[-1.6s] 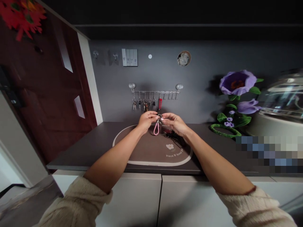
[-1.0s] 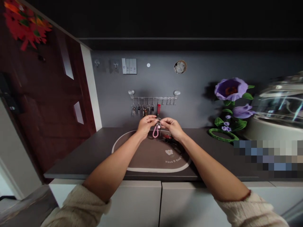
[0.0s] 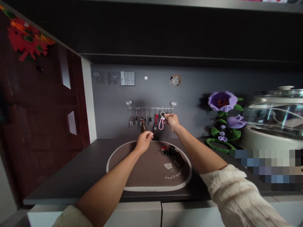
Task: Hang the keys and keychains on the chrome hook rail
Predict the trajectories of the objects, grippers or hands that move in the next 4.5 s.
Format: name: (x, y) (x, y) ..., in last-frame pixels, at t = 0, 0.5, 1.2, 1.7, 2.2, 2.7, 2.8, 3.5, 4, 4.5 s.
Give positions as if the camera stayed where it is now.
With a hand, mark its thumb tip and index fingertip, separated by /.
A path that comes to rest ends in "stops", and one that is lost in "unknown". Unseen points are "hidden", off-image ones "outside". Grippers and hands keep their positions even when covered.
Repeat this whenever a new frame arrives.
key bunch with dark fob: (165, 152) (165, 152) (165, 152) (165, 152) (165, 152) (166, 154) (166, 154) (164, 152) (162, 149) (161, 145)
left hand: (152, 134)/(154, 135) (150, 132)/(151, 133) (151, 132)/(152, 133) (153, 134)/(153, 135) (157, 137)/(158, 136) (161, 151)/(162, 148) (161, 151)/(162, 149) (161, 144)/(160, 144) (160, 139)/(159, 139) (159, 135)/(158, 135)
right hand: (164, 115)/(164, 116) (162, 115)/(162, 116) (163, 119)/(162, 119) (164, 121)/(164, 120) (164, 136)/(165, 136) (164, 147)/(164, 148) (164, 148)/(164, 148) (164, 147)/(165, 148) (164, 144)/(164, 143) (164, 139)/(163, 138)

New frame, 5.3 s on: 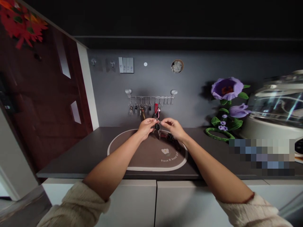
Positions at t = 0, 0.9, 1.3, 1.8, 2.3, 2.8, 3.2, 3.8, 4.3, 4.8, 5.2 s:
key bunch with dark fob: (157, 127) (162, 123) (166, 113) (166, 108) (164, 110) (164, 111) stops
left hand: (157, 120)/(157, 121) (158, 122)/(158, 121) (157, 120)/(157, 122) (157, 122)/(157, 123) (157, 121)/(157, 123) (156, 121)/(157, 122) (156, 121)/(157, 122) (156, 122)/(157, 123) (158, 124)/(158, 124) (161, 130)/(161, 130) (162, 131)/(162, 132)
right hand: (162, 123)/(162, 124) (166, 114)/(165, 116) (168, 105)/(168, 107) (168, 101)/(168, 103) (167, 103)/(166, 104) (166, 104)/(166, 106) (167, 105)/(166, 106) (168, 107)/(167, 107) (167, 114)/(167, 114) (169, 136)/(170, 135) (170, 134)/(169, 134)

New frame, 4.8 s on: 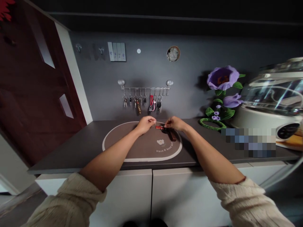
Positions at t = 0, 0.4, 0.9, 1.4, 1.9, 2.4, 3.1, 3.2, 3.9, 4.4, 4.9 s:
black car key with brown leather strap: (169, 132) (169, 132) (165, 128) (164, 126) (161, 125) (159, 122) (159, 117) (160, 114) (166, 103) stops
left hand: (156, 122)/(157, 122) (158, 123)/(158, 123) (157, 120)/(158, 120) (160, 118)/(160, 118) (160, 117)/(160, 118) (157, 113)/(157, 115) (155, 111)/(155, 111) (154, 111)/(155, 111) (153, 112)/(153, 112) stops
right hand: (165, 127)/(165, 127) (166, 126)/(165, 126) (165, 117)/(164, 118) (164, 116)/(163, 117) (163, 114)/(162, 115) (162, 114)/(161, 115) (163, 107)/(164, 109) (164, 104)/(165, 107) (168, 93)/(167, 95) (167, 94)/(166, 96) (167, 96)/(165, 99)

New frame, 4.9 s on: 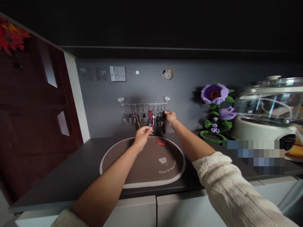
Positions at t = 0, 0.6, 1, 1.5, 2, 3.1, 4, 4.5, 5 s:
key with small red tag: (160, 143) (160, 143) (160, 143) (160, 143) (161, 143) (160, 138) (170, 117) (168, 113) (167, 115)
left hand: (152, 128)/(153, 129) (153, 129)/(153, 129) (154, 131)/(154, 132) (156, 137)/(156, 136) (158, 142)/(158, 140) (158, 133)/(158, 134) (157, 134)/(156, 136) stops
right hand: (164, 111)/(163, 113) (165, 114)/(166, 115) (167, 120)/(167, 120) (166, 140)/(167, 138) (166, 142)/(167, 142) (161, 133)/(161, 134) (170, 111)/(171, 113) (169, 110)/(168, 109) (167, 111)/(167, 112)

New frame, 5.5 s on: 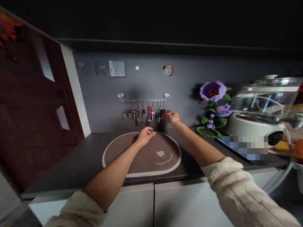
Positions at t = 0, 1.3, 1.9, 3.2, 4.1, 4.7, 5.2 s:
keychain with pink loop strap: (152, 116) (152, 116) (146, 115) (153, 109) (156, 145) stops
black car key with brown leather strap: (161, 115) (161, 115) (153, 118) (160, 109) (166, 146) stops
key with small red tag: (165, 112) (165, 110) (157, 109) hidden hidden hidden hidden
keychain with red strap: (150, 113) (150, 113) (149, 113) (154, 113) (159, 147) stops
small black-headed key: (143, 112) (143, 112) (143, 112) (143, 112) (143, 112) (144, 111) (141, 105)
keychain with brown gourd-like charm: (137, 117) (137, 117) (141, 115) (131, 114) (125, 146) (125, 146) (122, 146)
ring of silver keys: (124, 114) (124, 112) (132, 110) hidden hidden hidden hidden
small bunch of metal keys: (140, 113) (140, 113) (137, 110) (135, 106) (130, 140) stops
left hand: (156, 133)/(154, 130) (130, 112)/(125, 111) (139, 109)/(135, 107) (137, 103)/(136, 104) (133, 136)/(132, 137) (132, 136)/(129, 136) (131, 134)/(125, 132)
right hand: (167, 115)/(166, 115) (161, 111)/(167, 109) (150, 110)/(159, 108) (157, 96)/(159, 96) (157, 132)/(160, 136) (144, 114)/(148, 112) (142, 102)/(142, 104)

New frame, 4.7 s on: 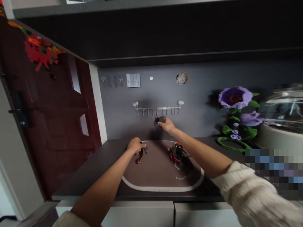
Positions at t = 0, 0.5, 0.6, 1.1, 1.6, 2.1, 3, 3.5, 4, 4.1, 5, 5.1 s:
small black-headed key: (157, 120) (156, 114) (155, 113) (158, 151) stops
small black-headed key: hidden hidden hidden hidden hidden hidden hidden hidden (141, 146) (139, 144) (141, 137) (143, 132)
left hand: (146, 145)/(143, 145) (145, 143)/(139, 140) (144, 141)/(139, 142) (145, 141)/(141, 141) (131, 127)/(131, 142) (131, 126)/(130, 140) (136, 144)/(141, 143) (137, 146)/(140, 148) (137, 141)/(139, 142) (138, 140)/(139, 140) (138, 133)/(139, 132) (137, 132)/(138, 132)
right hand: (158, 123)/(162, 120) (156, 110)/(156, 113) (155, 111)/(156, 113) (157, 154)/(161, 151) (170, 125)/(173, 140) (167, 124)/(171, 138) (145, 146)/(143, 145) (144, 147)/(143, 149) (145, 146)/(144, 147) (145, 144)/(144, 144) (144, 134)/(144, 136) (145, 130)/(145, 132)

